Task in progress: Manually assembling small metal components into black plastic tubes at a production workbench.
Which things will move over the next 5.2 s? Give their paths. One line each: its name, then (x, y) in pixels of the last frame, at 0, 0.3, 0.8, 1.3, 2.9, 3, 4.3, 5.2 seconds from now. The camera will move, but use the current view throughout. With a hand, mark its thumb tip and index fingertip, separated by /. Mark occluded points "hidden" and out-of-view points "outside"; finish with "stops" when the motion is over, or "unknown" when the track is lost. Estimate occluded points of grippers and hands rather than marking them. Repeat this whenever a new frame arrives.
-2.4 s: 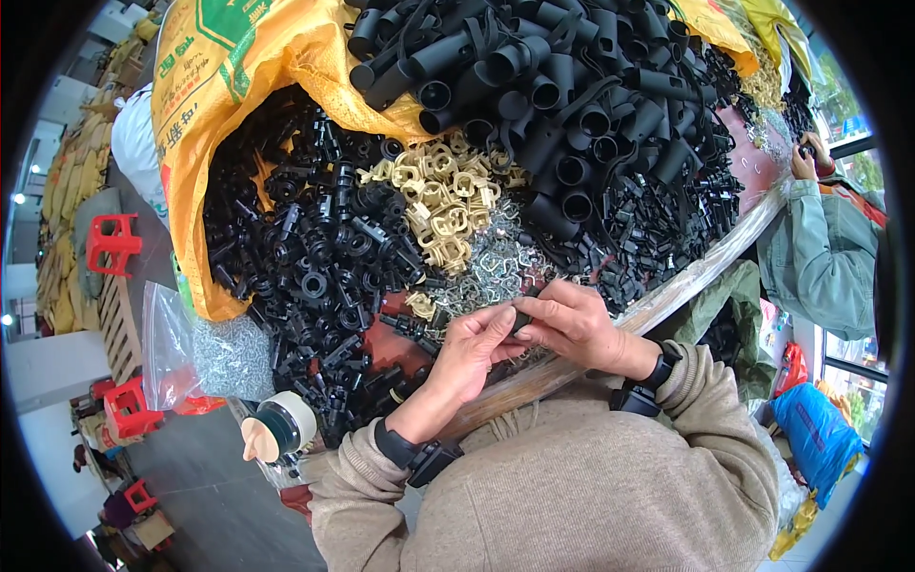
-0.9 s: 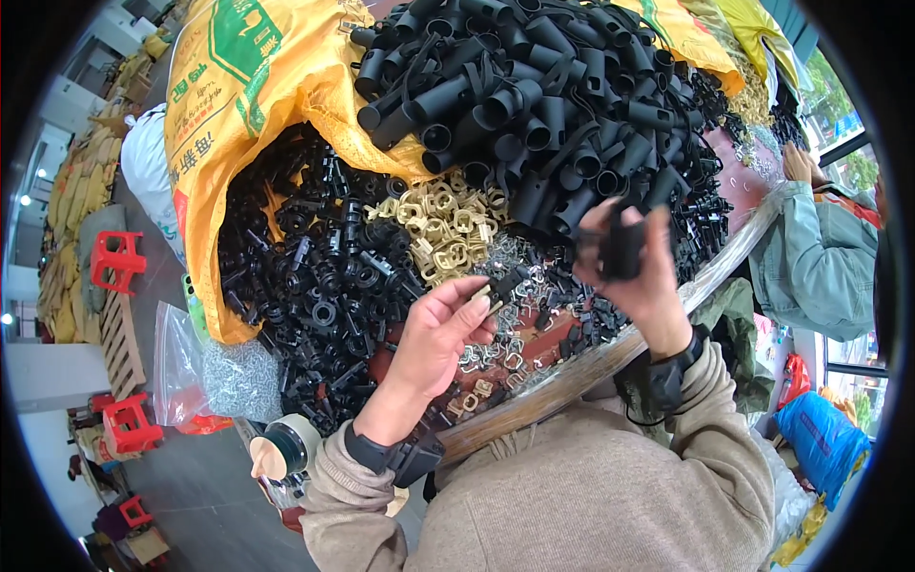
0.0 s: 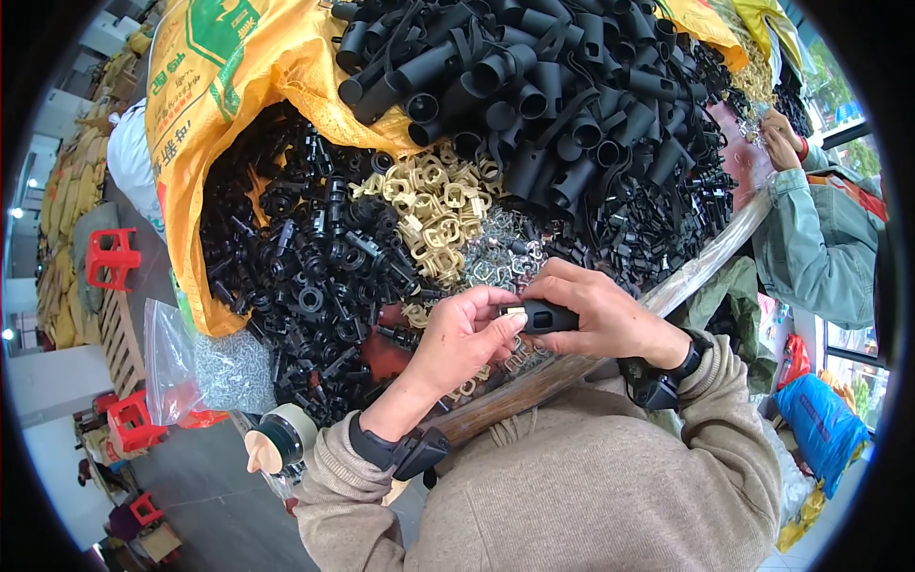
black plastic tube with strap: (550, 316) (541, 319) (556, 339) (704, 317) hidden hidden hidden hidden
black plastic core: hidden hidden hidden hidden (486, 309) (486, 307) (472, 329) (504, 325)
left hand: (521, 319)/(521, 305) (518, 317)/(520, 303) (523, 321)/(511, 286) (444, 360)/(423, 318) (485, 324)/(487, 289) (488, 325)/(489, 291) (496, 329)/(489, 327) (493, 322)/(511, 313)
right hand: (545, 344)/(529, 299) (535, 341)/(522, 299) (555, 386)/(504, 319) (688, 324)/(694, 304) (511, 323)/(506, 316) (511, 320)/(506, 310) (508, 329)/(505, 327) (518, 341)/(516, 333)

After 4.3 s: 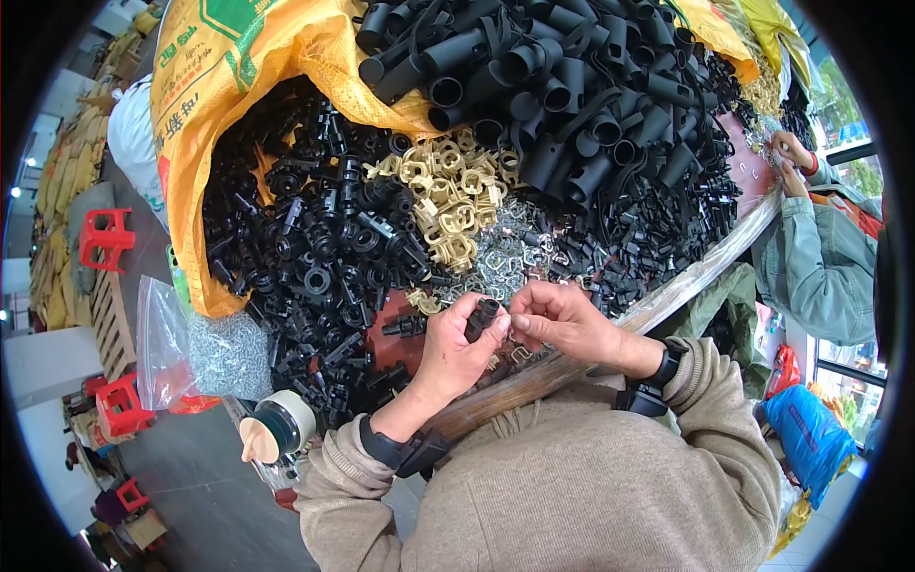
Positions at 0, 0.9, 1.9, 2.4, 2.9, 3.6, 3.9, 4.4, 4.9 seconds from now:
black plastic core: (482, 319) (513, 316) (492, 298) (503, 287) (504, 285) (524, 294) (524, 298) (500, 306) (463, 298)
small metal spring clip: hidden hidden hidden (528, 283) (525, 299) (532, 305) hidden hidden hidden
left hand: (506, 319)/(499, 318) (504, 312)/(520, 305) (481, 309)/(489, 299) (491, 297)/(499, 286) (488, 297)/(504, 283) (503, 305)/(516, 289) (508, 313)/(521, 297) (488, 320)/(498, 305) (454, 318)/(460, 304)
right hand: (520, 320)/(516, 318) (527, 333)/(527, 324) (528, 277)/(518, 258) (533, 278)/(518, 273) (536, 288)/(527, 292) (538, 309)/(546, 303) (539, 316)/(542, 310) (516, 324)/(524, 312) (483, 271)/(473, 253)

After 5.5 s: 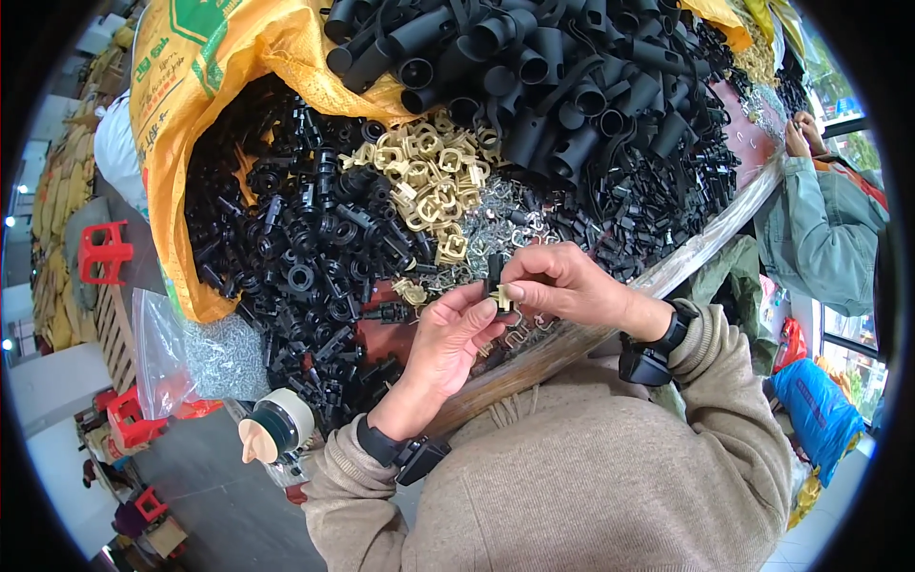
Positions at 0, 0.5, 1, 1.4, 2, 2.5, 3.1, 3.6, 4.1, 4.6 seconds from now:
black plastic core: (496, 283) (488, 292) (488, 282) (493, 277) (498, 278) (511, 283) (493, 276) (511, 293) stops
black plastic tube with strap: (573, 153) (573, 153) (573, 153) (573, 153) (573, 153) (573, 153) (553, 244) (564, 288) (571, 283) (578, 279)
beige plastic collar: (500, 297) (486, 300) (489, 290) (496, 287) (502, 290) (507, 293) (485, 285) (499, 300) stops
small black plastic button: hidden hidden hidden (519, 281) (496, 277) (509, 290) hidden hidden hidden hidden
left hand: (485, 303)/(493, 284) (477, 298)/(491, 293) (479, 291)/(486, 282) (487, 289)/(490, 278) (492, 287)/(497, 276) (504, 291)/(517, 286) (489, 287)/(498, 272) (502, 306)/(508, 277) (512, 302)/(521, 296) (502, 305)/(511, 286)
right hand: (508, 295)/(509, 291) (554, 291)/(553, 281) (533, 293)/(530, 285) (527, 294)/(517, 280) (515, 301)/(501, 271) (545, 273)/(540, 245) (550, 265)/(554, 222) (556, 311)/(549, 269) (531, 323)/(499, 279) (567, 310)/(549, 246)

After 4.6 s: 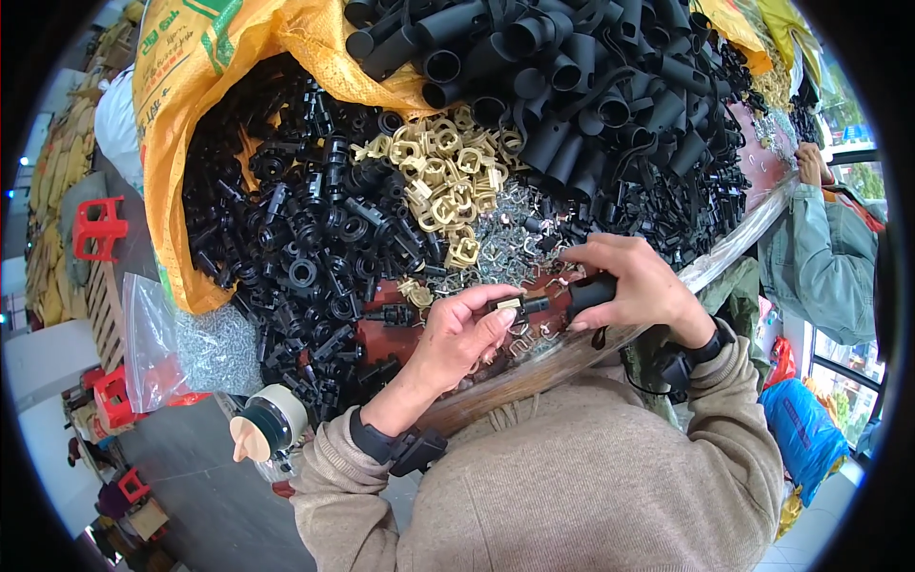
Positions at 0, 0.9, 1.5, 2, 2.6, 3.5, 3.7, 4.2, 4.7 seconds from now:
black plastic tube with strap: (592, 293) (549, 310) (545, 316) (540, 322) (563, 333) (547, 351) (543, 354) (540, 360) (717, 348)
black plastic core: (389, 315) (389, 315) (389, 315) (389, 315) (389, 315) (389, 315) (389, 315) (389, 315) (407, 323)
left hand: (512, 314)/(521, 295) (522, 313)/(525, 294) (515, 316)/(522, 301) (517, 316)/(525, 302) (531, 326)/(532, 290) (504, 252)/(532, 236) (504, 257)/(533, 238) (517, 271)/(540, 240) (432, 336)/(425, 299)
right hand: (577, 323)/(563, 257) (559, 328)/(542, 289) (559, 327)/(541, 294) (546, 340)/(526, 292) (582, 390)/(512, 321) (558, 406)/(504, 346) (553, 407)/(504, 350) (536, 409)/(510, 360) (707, 363)/(705, 341)

